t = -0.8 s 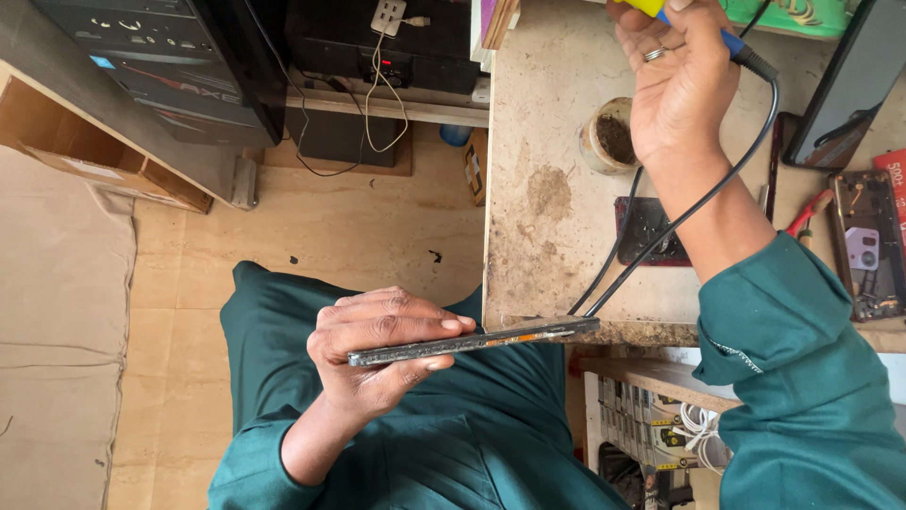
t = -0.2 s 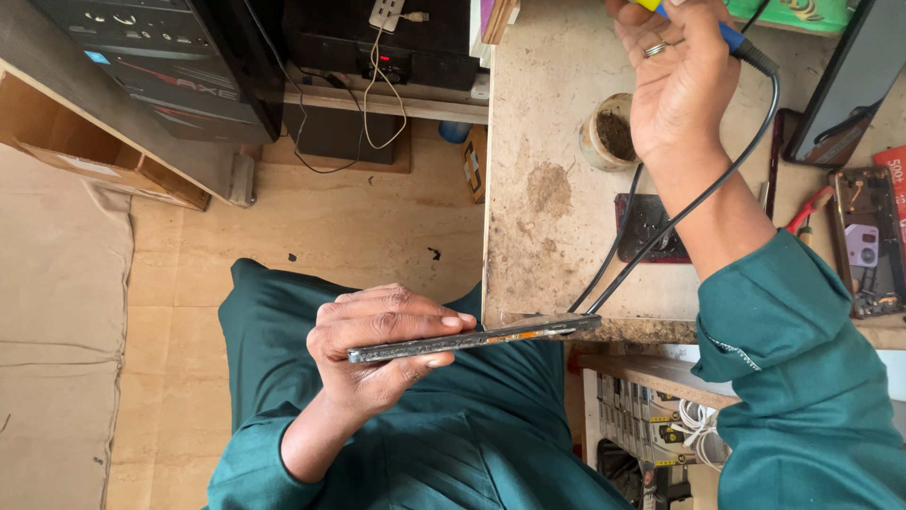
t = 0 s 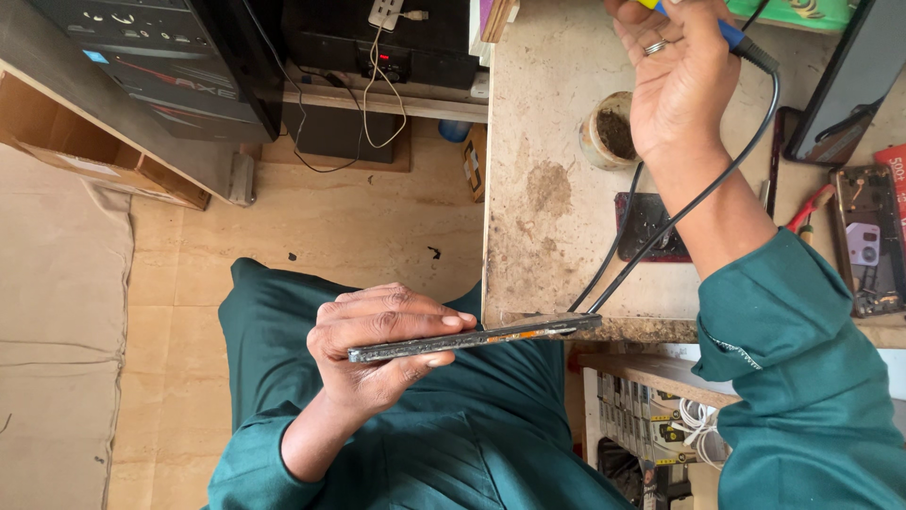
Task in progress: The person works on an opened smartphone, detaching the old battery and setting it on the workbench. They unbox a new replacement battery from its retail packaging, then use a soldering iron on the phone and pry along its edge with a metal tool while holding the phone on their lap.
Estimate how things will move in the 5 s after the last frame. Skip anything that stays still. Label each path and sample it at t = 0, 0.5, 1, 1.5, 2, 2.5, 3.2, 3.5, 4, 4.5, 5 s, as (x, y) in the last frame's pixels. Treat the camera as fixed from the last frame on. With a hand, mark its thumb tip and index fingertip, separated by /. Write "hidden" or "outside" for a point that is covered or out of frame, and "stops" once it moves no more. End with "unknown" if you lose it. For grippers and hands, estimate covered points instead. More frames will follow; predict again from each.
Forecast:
blue and yellow soldering iron: (654, 4) (657, 6) (729, 32) (731, 34) (733, 33) (729, 31) (732, 31) (730, 31) (724, 31) (719, 30) (728, 32)
right hand: outside/(666, 1) outside/(665, 4) outside/(662, 11) outside/(662, 12) outside/(663, 12) outside/(668, 4) outside/(666, 7) outside/(664, 9) stops

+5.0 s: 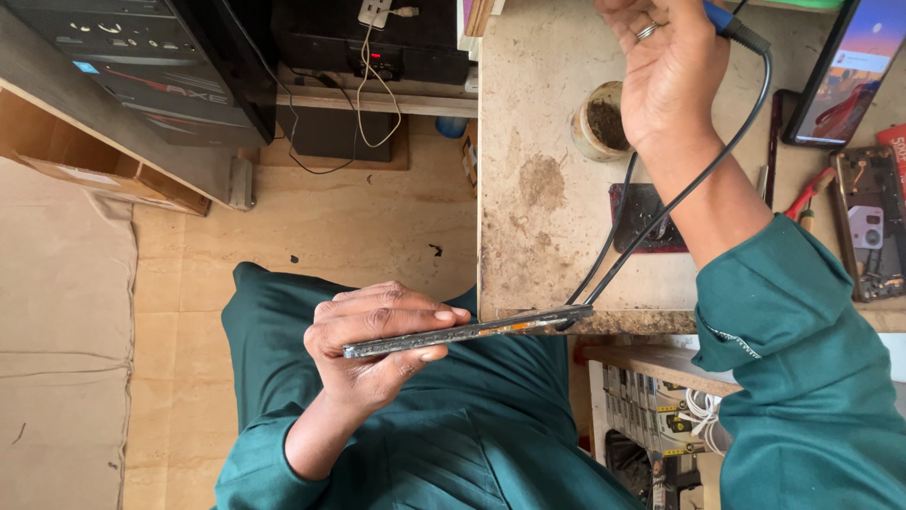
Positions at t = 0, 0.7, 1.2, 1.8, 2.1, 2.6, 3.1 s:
black smartphone: (469, 330) (468, 332) (466, 333) (448, 327) (484, 314) (534, 292) (555, 275)
blue and yellow soldering iron: (715, 16) (715, 17) (739, 17) outside (819, 285) (781, 334) (772, 360)
left hand: (452, 350)/(446, 314) (452, 350)/(446, 314) (449, 351)/(443, 315) (440, 341)/(427, 307) (473, 329)/(461, 295) (520, 306)/(515, 275) (538, 295)/(533, 262)
right hand: outside outside outside outside/(879, 120) (879, 339)/(836, 306) (790, 364)/(810, 345) (799, 384)/(797, 344)

